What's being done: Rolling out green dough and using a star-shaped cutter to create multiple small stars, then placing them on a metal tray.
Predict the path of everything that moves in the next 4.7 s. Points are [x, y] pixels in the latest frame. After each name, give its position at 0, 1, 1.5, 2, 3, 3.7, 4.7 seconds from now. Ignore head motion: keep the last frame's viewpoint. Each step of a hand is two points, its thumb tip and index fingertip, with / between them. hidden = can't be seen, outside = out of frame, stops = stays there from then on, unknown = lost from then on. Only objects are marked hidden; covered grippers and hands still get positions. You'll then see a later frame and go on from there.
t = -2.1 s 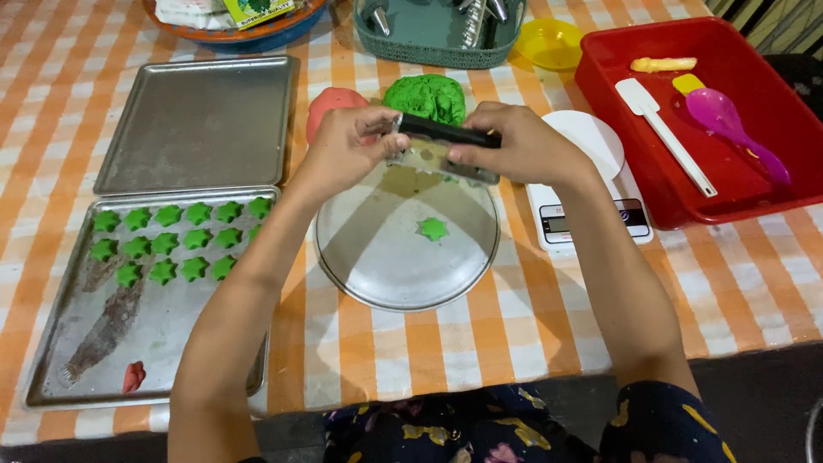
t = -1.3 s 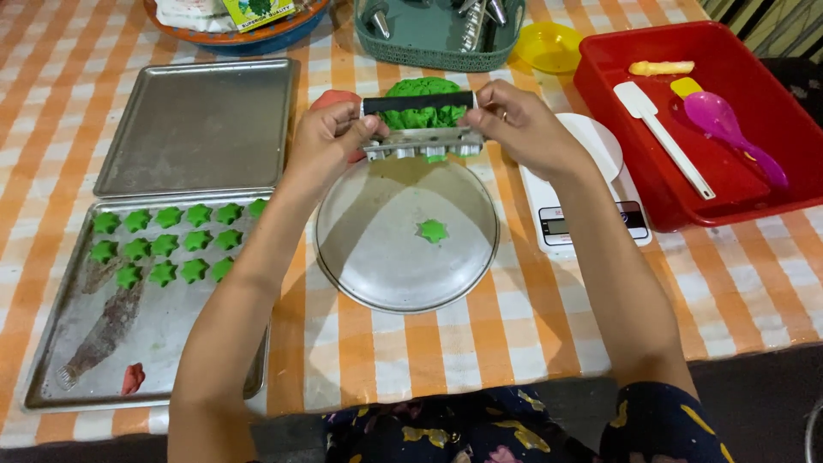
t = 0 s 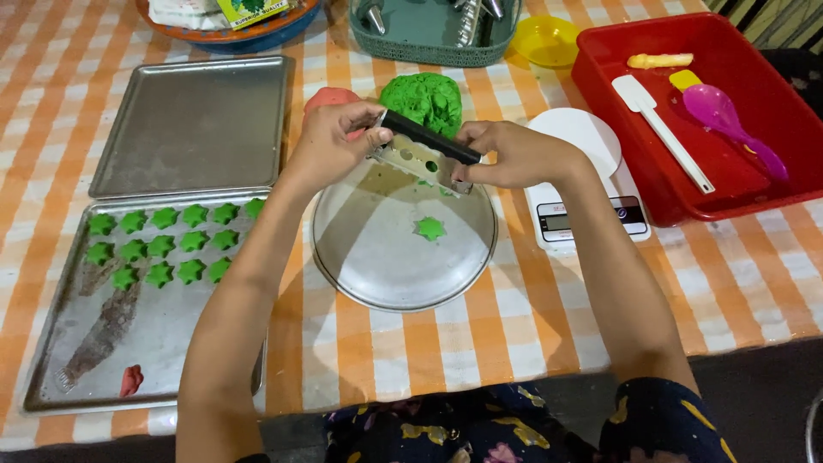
metal cutter with black handle: [424, 152] [426, 152] [423, 142] [417, 149] [414, 147] [417, 145] [508, 76]
left hand: [387, 132]/[390, 114] [392, 141]/[393, 123] [387, 153]/[381, 136] [382, 178]/[380, 161] [379, 164]/[377, 158] [404, 201]/[410, 189] [419, 204]/[445, 182]
right hand: [455, 177]/[460, 183] [451, 149]/[448, 134] [439, 154]/[424, 129] [434, 158]/[422, 136] [425, 159]/[410, 138] [434, 135]/[427, 119] [519, 88]/[514, 50]

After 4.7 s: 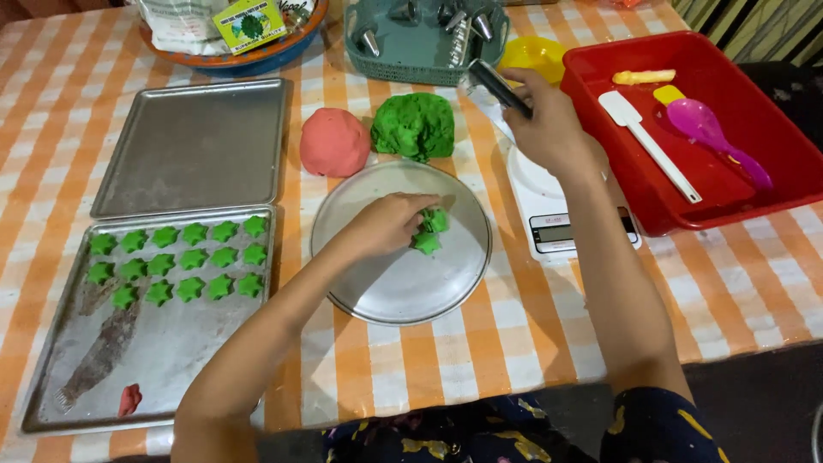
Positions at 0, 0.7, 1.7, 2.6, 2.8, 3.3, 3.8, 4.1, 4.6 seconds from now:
metal cutter with black handle: [496, 98] [483, 135] stops
green dough star: [435, 221] [427, 217] [405, 203] [235, 235] [130, 284] [77, 305] [93, 299] stops
green dough star: hidden hidden [431, 194] [434, 202] stops
left hand: [415, 220]/[440, 198] [428, 210]/[440, 189] [406, 214]/[411, 183] [237, 251]/[234, 221] [132, 293]/[123, 276] [74, 307]/[68, 309] [80, 303]/[83, 299] [51, 320]/[58, 304] [147, 399]/[127, 399]
right hand: [508, 108]/[502, 73] [455, 162]/[435, 156] [419, 211]/[417, 204] [421, 218]/[421, 217] [426, 225]/[424, 223] stops

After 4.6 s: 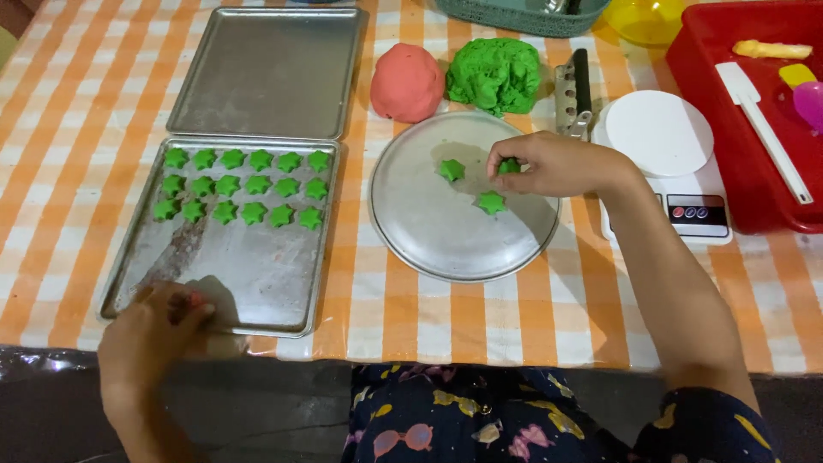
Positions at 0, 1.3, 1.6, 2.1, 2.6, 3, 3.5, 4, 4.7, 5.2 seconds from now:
small pink dough scrap: [195, 301] hidden hidden [403, 124] [395, 121] stops
green dough star: [509, 166] [512, 166] [512, 166] [506, 162] [496, 147] [493, 149] [498, 140] [492, 131] [490, 142] [483, 134]
left hand: [206, 308]/[188, 305] [400, 121]/[394, 117] [391, 125]/[387, 135] [393, 117]/[388, 127] [484, 153]/[488, 138] [483, 147]/[489, 138] [467, 123]/[486, 111] [484, 133]/[491, 111] [486, 139]/[483, 123] [479, 136]/[481, 116]
right hand: [499, 185]/[494, 186] [501, 181]/[499, 182] [501, 180]/[498, 182] [504, 170]/[490, 173] [502, 151]/[493, 126] [498, 145]/[495, 123] [500, 138]/[498, 118] [506, 127]/[502, 110] [500, 138]/[497, 125] [500, 142]/[496, 120]

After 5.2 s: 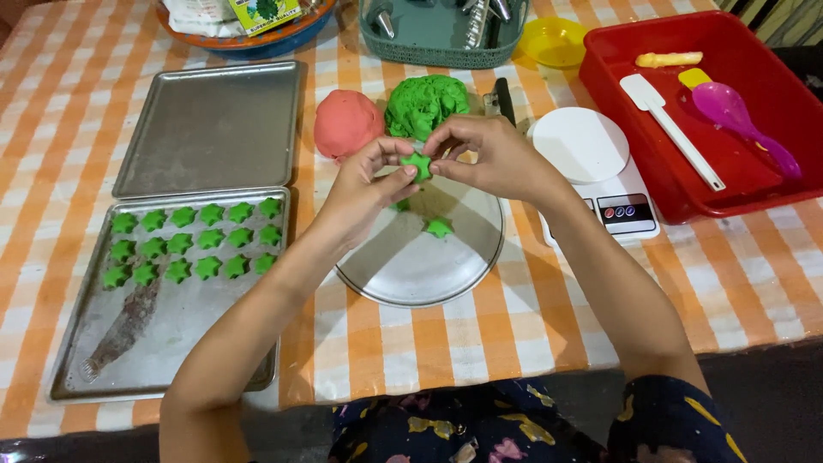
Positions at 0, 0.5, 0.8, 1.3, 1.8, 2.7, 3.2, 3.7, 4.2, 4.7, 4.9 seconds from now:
green dough star: [417, 166] [417, 160] [418, 163] [416, 164] [419, 159] [177, 306] [98, 313] [103, 306] stops
left hand: [414, 168]/[413, 149] [411, 166]/[407, 149] [413, 167]/[411, 150] [422, 169]/[418, 150] [422, 168]/[415, 154] [186, 319]/[181, 296] [99, 317]/[93, 311] [89, 311]/[91, 301] [115, 307]/[92, 301] [116, 308]/[85, 301] [122, 292]/[96, 273]
right hand: [431, 171]/[424, 152] [437, 160]/[427, 149] [431, 169]/[422, 156] [439, 166]/[423, 154] [429, 171]/[430, 160] [459, 143]/[452, 139] [456, 168]/[443, 159] [456, 187]/[440, 173] [456, 190]/[440, 175] [450, 201]/[443, 199] [445, 208]/[429, 218]

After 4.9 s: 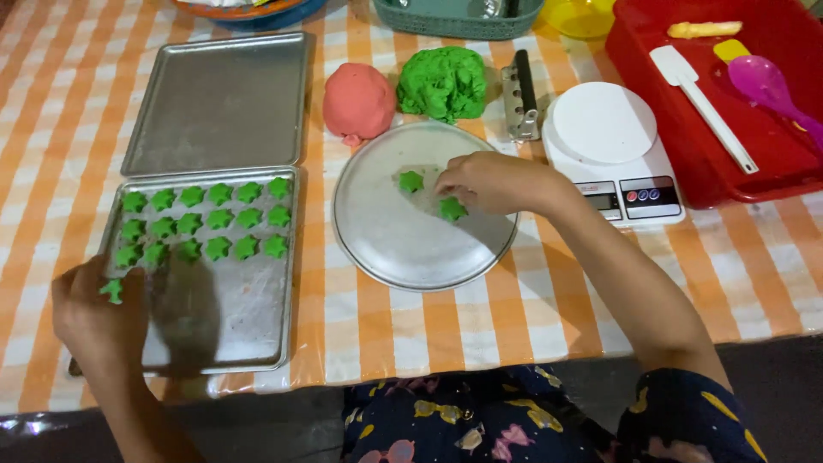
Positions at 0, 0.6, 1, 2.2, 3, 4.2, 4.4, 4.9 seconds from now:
green dough star: [451, 208] [451, 208] [434, 168] [460, 105] [461, 89] [458, 93] [458, 93] [462, 78]
left hand: [132, 274]/[105, 255] [420, 225]/[432, 209] [423, 166]/[441, 162] [454, 111]/[467, 98] [456, 103]/[461, 87] [469, 108]/[474, 88] [472, 110]/[471, 93] [476, 92]/[475, 68]
right hand: [456, 191]/[440, 200] [459, 216]/[446, 209] [446, 175]/[434, 164] [474, 103]/[466, 95] [468, 100]/[470, 93] [471, 104]/[477, 99] [473, 106]/[477, 99] [476, 92]/[488, 81]

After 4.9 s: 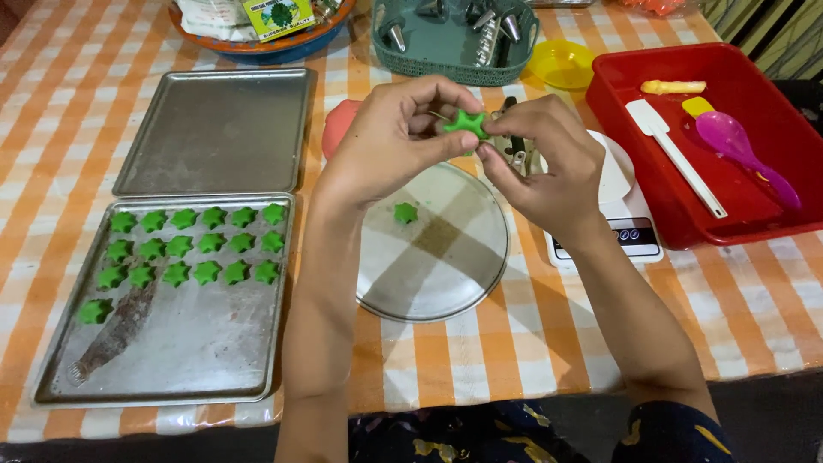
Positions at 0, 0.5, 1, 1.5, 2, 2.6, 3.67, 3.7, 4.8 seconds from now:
green dough star: [467, 125] [465, 127] [467, 124] [476, 130] [471, 47] hidden [135, 299] [134, 301] [132, 307]
left hand: [479, 138]/[479, 117] [481, 141]/[488, 118] [478, 137]/[465, 116] [489, 145]/[481, 123] [462, 51]/[462, 10] [129, 294]/[116, 279] [146, 309]/[125, 289] [145, 309]/[124, 287] [400, 196]/[410, 193]
right hand: [479, 138]/[491, 129] [477, 140]/[482, 135] [482, 139]/[486, 130] [484, 138]/[490, 142] [544, 113]/[541, 113] [525, 116]/[523, 117] [491, 146]/[490, 149] [491, 147]/[490, 150] [452, 240]/[445, 230]

